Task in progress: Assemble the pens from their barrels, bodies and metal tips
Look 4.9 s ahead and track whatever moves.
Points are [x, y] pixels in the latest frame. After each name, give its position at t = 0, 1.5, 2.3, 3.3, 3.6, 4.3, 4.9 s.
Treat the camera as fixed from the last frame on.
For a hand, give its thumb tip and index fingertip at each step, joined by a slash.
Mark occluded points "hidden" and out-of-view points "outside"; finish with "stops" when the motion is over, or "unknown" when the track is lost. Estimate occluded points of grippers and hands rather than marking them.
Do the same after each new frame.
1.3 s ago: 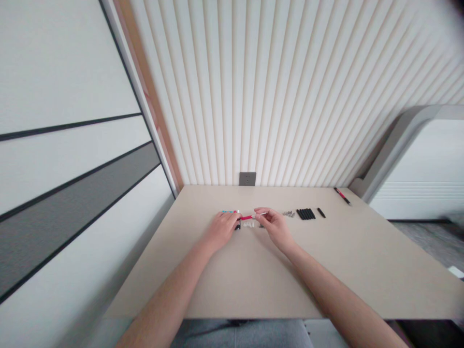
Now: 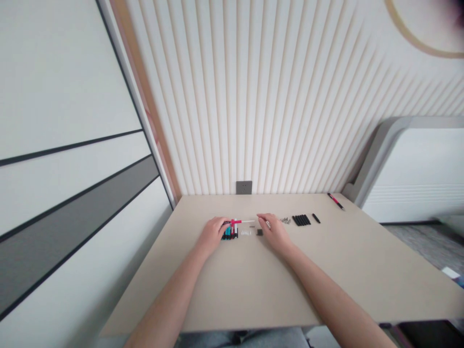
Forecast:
right hand: [260, 220]/[255, 217] [259, 224]/[256, 226] [262, 221]/[258, 224] [257, 225]/[255, 228] [266, 218]/[262, 214] [284, 217]/[280, 216] [319, 214]/[315, 210]

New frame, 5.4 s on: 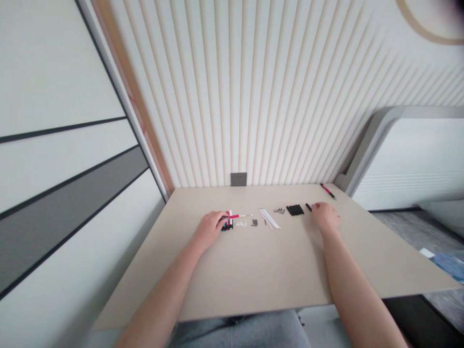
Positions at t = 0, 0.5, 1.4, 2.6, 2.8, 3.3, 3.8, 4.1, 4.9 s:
red pen barrel with black clip: [232, 217] [233, 217] [233, 216] [239, 222] [239, 222] [240, 223] [242, 218] [242, 220] [241, 216]
black pen grip section: [309, 207] [310, 204] [262, 212] [253, 220] [254, 220] [253, 222] [256, 218] [256, 219] [254, 214]
right hand: [316, 206]/[315, 206] [312, 206]/[309, 205] [260, 211]/[261, 209] [250, 223]/[246, 221] [250, 222]/[247, 221] [249, 226]/[245, 224] [252, 221]/[248, 220] [253, 220]/[254, 221] [259, 211]/[254, 213]

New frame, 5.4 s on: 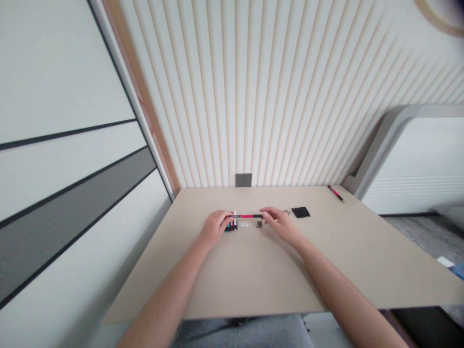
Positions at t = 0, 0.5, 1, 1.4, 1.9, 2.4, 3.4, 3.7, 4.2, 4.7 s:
right hand: [263, 214]/[260, 216] [262, 217]/[259, 216] [261, 218]/[258, 218] [261, 220]/[259, 225] [284, 211]/[283, 208] [278, 209]/[277, 210] [264, 213]/[263, 227] [263, 217]/[261, 216] [263, 218]/[261, 219] [264, 216]/[262, 226]

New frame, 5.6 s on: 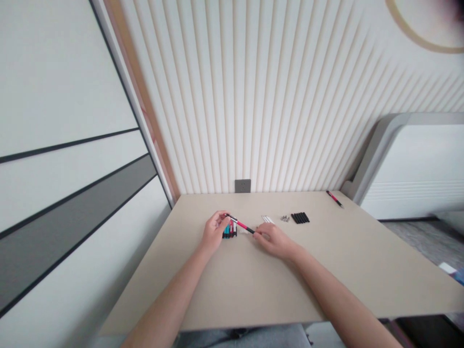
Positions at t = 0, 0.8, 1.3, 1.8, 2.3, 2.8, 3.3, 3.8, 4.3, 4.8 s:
red pen barrel with black clip: [241, 224] [238, 229] [238, 225] [241, 214] [237, 217] [237, 223] [239, 229] [237, 223] [287, 189] [326, 197]
black pen grip section: [251, 231] [239, 243] [239, 240] [245, 226] [243, 231] [240, 240] [239, 245] [241, 238] [293, 197] [332, 203]
left hand: [229, 218]/[229, 215] [242, 229]/[239, 212] [241, 228]/[233, 207] [241, 230]/[239, 211] [238, 227]/[229, 205] [240, 231]/[233, 207] [243, 235]/[240, 215] [240, 229]/[232, 207] [234, 226]/[238, 226] [236, 228]/[240, 229]
right hand: [256, 235]/[256, 241] [241, 250]/[248, 257] [241, 250]/[247, 257] [246, 233]/[247, 239] [245, 238]/[246, 241] [243, 248]/[249, 253] [240, 254]/[246, 258] [242, 247]/[245, 252] [294, 202]/[293, 206] [333, 205]/[335, 210]

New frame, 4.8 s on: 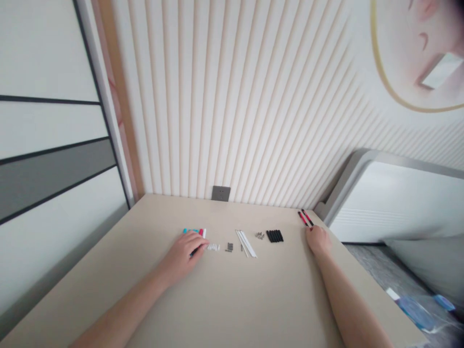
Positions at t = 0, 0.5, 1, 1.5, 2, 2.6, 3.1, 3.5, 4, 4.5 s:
left hand: [205, 246]/[210, 247] [208, 248]/[213, 247] [195, 237]/[198, 236] [182, 237]/[185, 236] [194, 243]/[197, 237] [196, 243]/[199, 243] [199, 245]/[197, 246] [198, 242]/[196, 246] [199, 242]/[196, 248] [197, 237]/[199, 237]
right hand: [308, 227]/[309, 231] [313, 231]/[313, 233] [312, 229]/[313, 232] [299, 226]/[297, 222] [243, 239]/[239, 238] [244, 242]/[242, 243] [242, 243]/[239, 243] [240, 243]/[238, 245] [230, 248]/[228, 246] [221, 254]/[219, 256]

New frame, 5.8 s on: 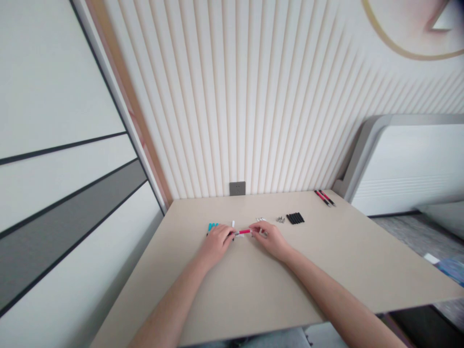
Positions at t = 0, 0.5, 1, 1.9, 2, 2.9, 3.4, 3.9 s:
red pen barrel with black clip: [243, 232] [241, 231] [234, 225] [239, 234] [239, 234] [240, 234] [243, 230] [243, 230]
white ink refill: hidden hidden [263, 223] [258, 216] [260, 218] [251, 230] [255, 227] [255, 227]
right hand: [253, 233]/[249, 230] [253, 230]/[251, 227] [265, 229]/[265, 231] [261, 220]/[259, 218] [259, 221]/[256, 220] [249, 234]/[245, 237] [253, 229]/[250, 232] [253, 229]/[251, 232]

